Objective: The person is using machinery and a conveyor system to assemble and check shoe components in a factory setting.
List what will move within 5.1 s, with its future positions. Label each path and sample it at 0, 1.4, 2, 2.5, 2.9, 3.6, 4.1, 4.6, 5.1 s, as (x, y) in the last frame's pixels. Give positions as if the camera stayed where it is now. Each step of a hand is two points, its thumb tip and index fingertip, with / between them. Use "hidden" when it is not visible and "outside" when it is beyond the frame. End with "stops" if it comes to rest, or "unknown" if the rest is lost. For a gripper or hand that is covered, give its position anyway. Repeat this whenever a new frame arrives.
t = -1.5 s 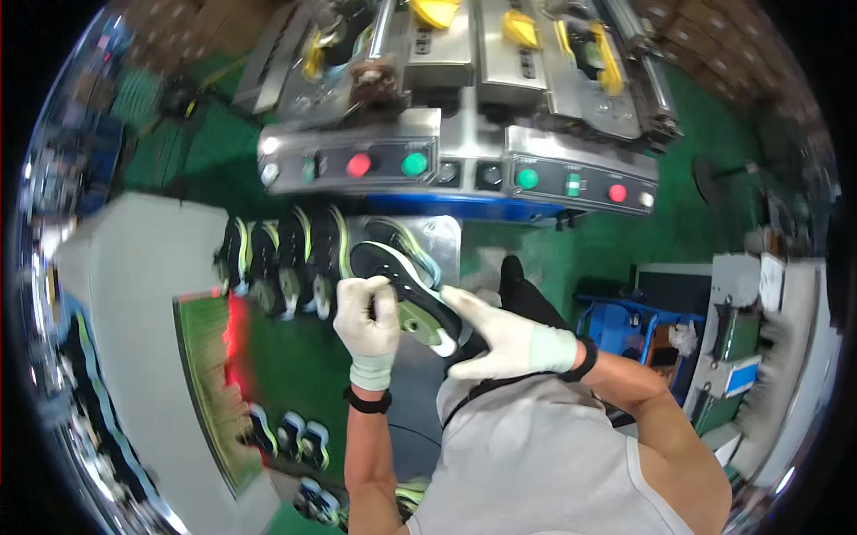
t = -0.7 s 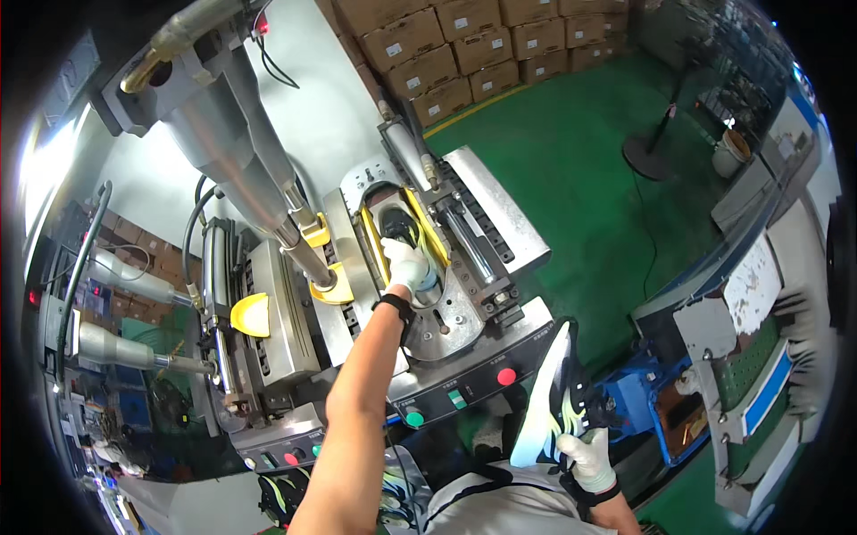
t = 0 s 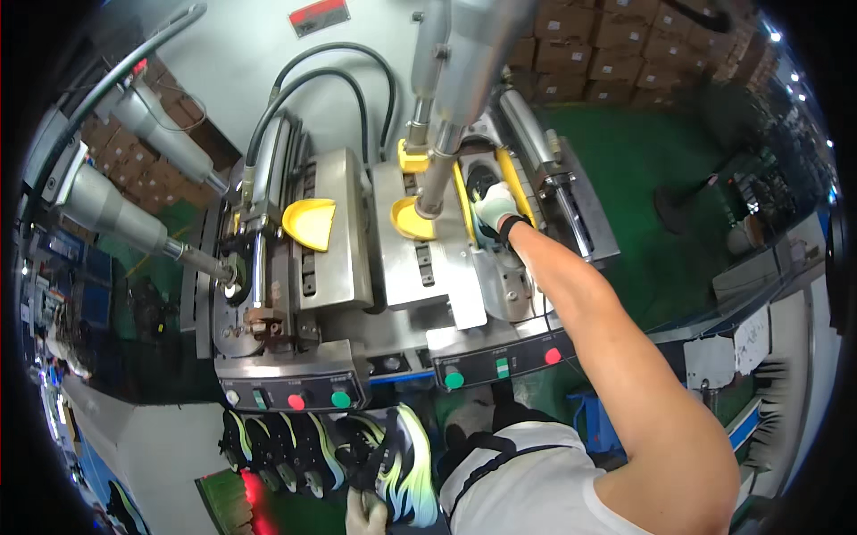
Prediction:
black sneaker with blue-green sole: (395, 465) (378, 498) (385, 506) (385, 506) (385, 506) (373, 487) (386, 494) (384, 494) (499, 521)
black sneaker with blue-green sole: hidden hidden hidden hidden hidden hidden (125, 527) outside (446, 510)
left hand: (379, 504)/(361, 484) (367, 489)/(370, 487) (360, 477)/(354, 468) (356, 476)/(354, 467) (356, 472)/(358, 464) outside unknown
right hand: (480, 198)/(496, 191) (466, 478)/(460, 449) (518, 481)/(521, 461) (487, 487)/(488, 468) (452, 508)/(450, 488) (390, 494)/(378, 473) (406, 501)/(396, 480) (400, 504)/(396, 478) (509, 525)/(506, 508)

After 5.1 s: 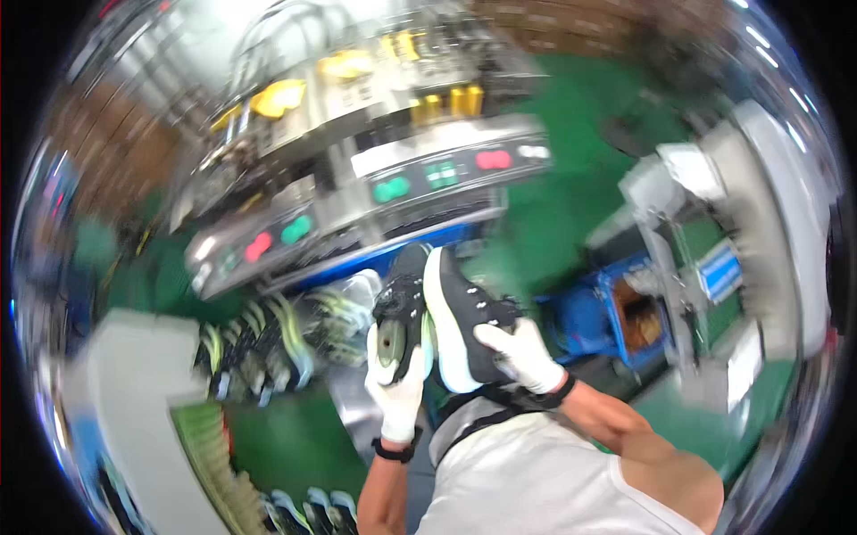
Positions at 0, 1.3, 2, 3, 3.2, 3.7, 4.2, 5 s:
black sneaker with blue-green sole: (343, 514) (343, 514) (336, 477) (385, 408) (381, 407) (377, 408) (377, 409) (377, 402)
left hand: (411, 351)/(373, 326) (360, 497)/(351, 502) (353, 476)/(346, 474) (390, 423)/(378, 407) (387, 421)/(380, 405) (394, 422)/(380, 403) (393, 419)/(376, 402) (399, 421)/(356, 419)
right hand: (479, 331)/(472, 316) (476, 327)/(465, 298) (376, 340)/(360, 310) (410, 394)/(385, 384) (403, 389)/(380, 389) (406, 394)/(388, 389) (412, 400)/(389, 394) (413, 394)/(386, 378)

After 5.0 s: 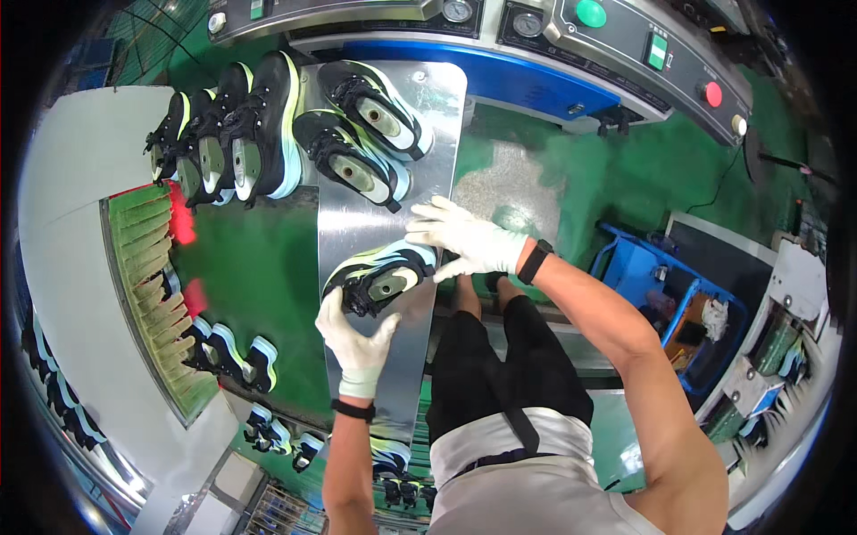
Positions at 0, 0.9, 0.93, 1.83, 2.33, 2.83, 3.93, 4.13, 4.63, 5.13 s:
black sneaker with blue-green sole: hidden hidden hidden hidden outside hidden (348, 264) (326, 289) (341, 209) (803, 382)
black sneaker with blue-green sole: (380, 277) (366, 280) (369, 280) (717, 50) hidden hidden hidden hidden hidden hidden
black sneaker with blue-green sole: (375, 107) (375, 107) (375, 107) (375, 107) (375, 107) (375, 107) (375, 107) (362, 100) (450, 182) (745, 437)
left hand: (397, 312)/(337, 285) (353, 299)/(359, 288) (353, 298)/(359, 288) (718, 109)/(735, 55) outside unknown
right hand: (436, 280)/(410, 238) (432, 261)/(408, 237) (433, 263)/(407, 234) (579, 213)/(577, 127) (807, 228)/(794, 192) unknown

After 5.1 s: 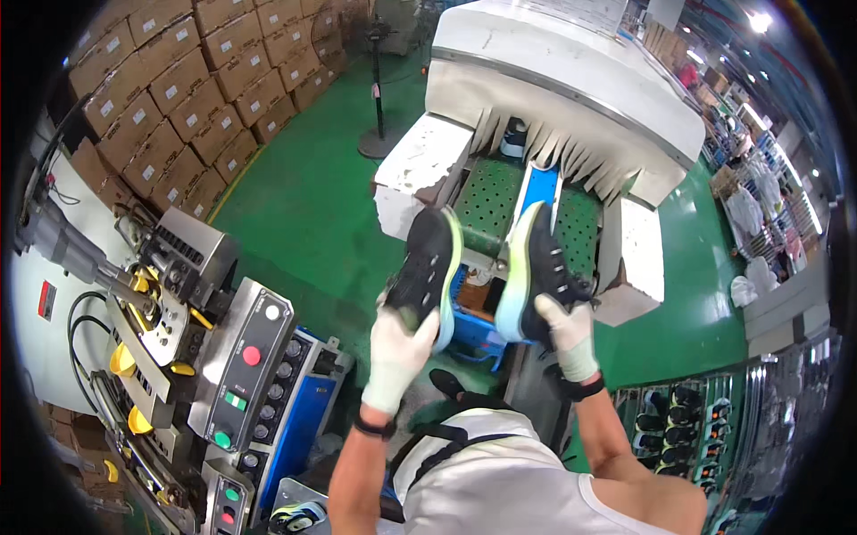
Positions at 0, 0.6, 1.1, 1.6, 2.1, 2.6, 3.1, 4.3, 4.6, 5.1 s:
black sneaker with blue-green sole: (426, 274) (474, 165) hidden hidden hidden hidden hidden hidden hidden hidden
black sneaker with blue-green sole: (138, 460) (138, 460) (138, 460) (138, 460) (138, 460) (138, 460) (138, 460) outside outside outside
black sneaker with blue-green sole: hidden hidden outside outside outside outside (130, 451) (129, 491) (146, 467) (135, 499)
left hand: (428, 315)/(406, 288) (442, 273)/(420, 252) outside outside outside outside (136, 473)/(124, 472) outside outside outside
right hand: (533, 301)/(538, 280) (496, 195)/(502, 174) (347, 426)/(333, 409) (407, 409)/(416, 395) (356, 452)/(358, 442) outside (195, 450)/(180, 436) (129, 459)/(131, 460) (141, 446)/(142, 441) (130, 478)/(112, 467)

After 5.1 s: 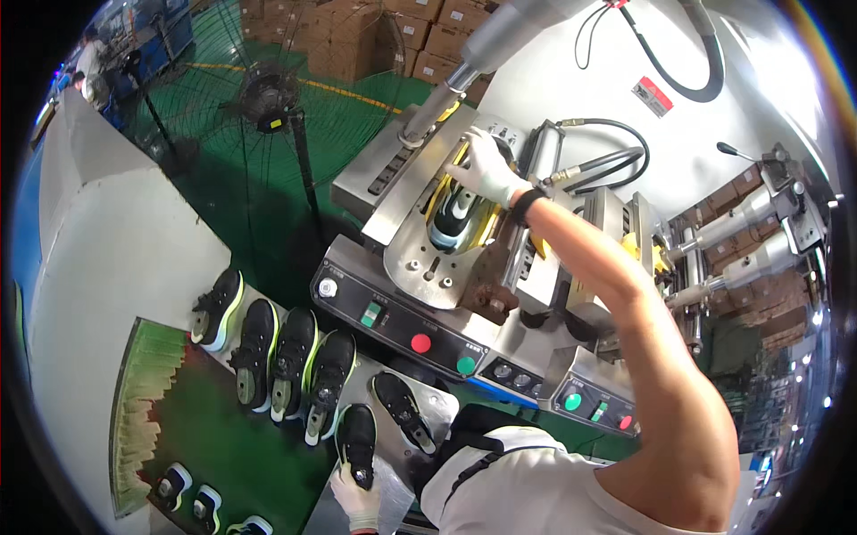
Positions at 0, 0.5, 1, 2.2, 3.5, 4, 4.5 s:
black sneaker with blue-green sole: hidden hidden hidden hidden hidden (702, 389) (637, 310)
black sneaker with blue-green sole: (356, 445) (360, 448) (358, 443) (365, 435) (360, 411) stops
black sneaker with blue-green sole: (462, 207) (462, 198) (454, 198) (389, 428) (389, 428) hidden hidden
black sneaker with blue-green sole: (250, 527) (250, 527) (250, 527) (250, 527) (264, 524) (519, 465) (617, 475)
left hand: (373, 477)/(345, 464) (376, 483)/(347, 468) (376, 477)/(346, 465) (378, 471)/(348, 453) (244, 530)/(242, 528) (573, 499)/(590, 487) (630, 312)/(620, 285)
right hand: (442, 163)/(454, 129) (456, 240)/(449, 215) (462, 227)/(447, 218) (418, 425)/(424, 381) (429, 519)/(436, 492) (524, 500)/(535, 470) (627, 496)/(610, 510)

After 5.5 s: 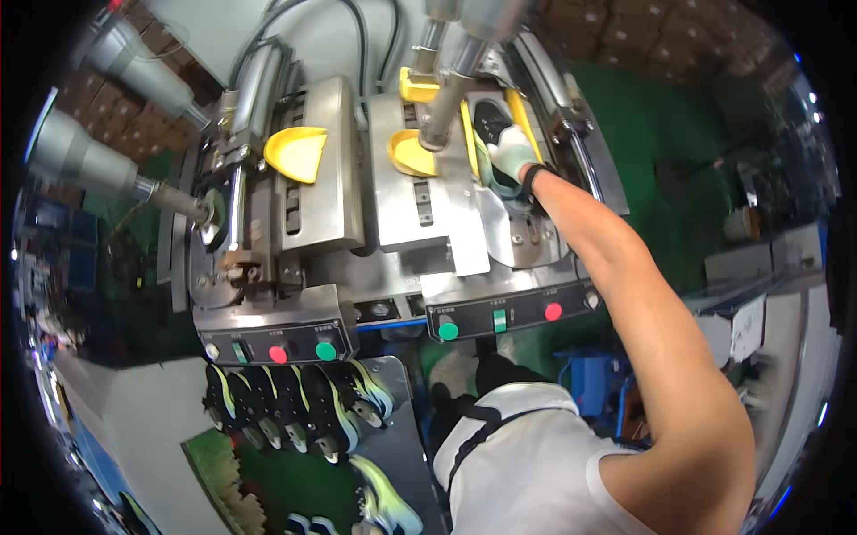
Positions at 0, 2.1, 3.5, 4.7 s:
black sneaker with blue-green sole: (382, 498) (407, 528) stops
black sneaker with blue-green sole: (320, 534) (320, 534) (380, 461) (377, 456)
left hand: (374, 526)/(366, 520) outside (330, 490)/(339, 484) (424, 468)/(417, 455)
right hand: (485, 146)/(507, 136) (407, 504)/(398, 488) (404, 502)/(377, 459) (421, 478)/(410, 454)

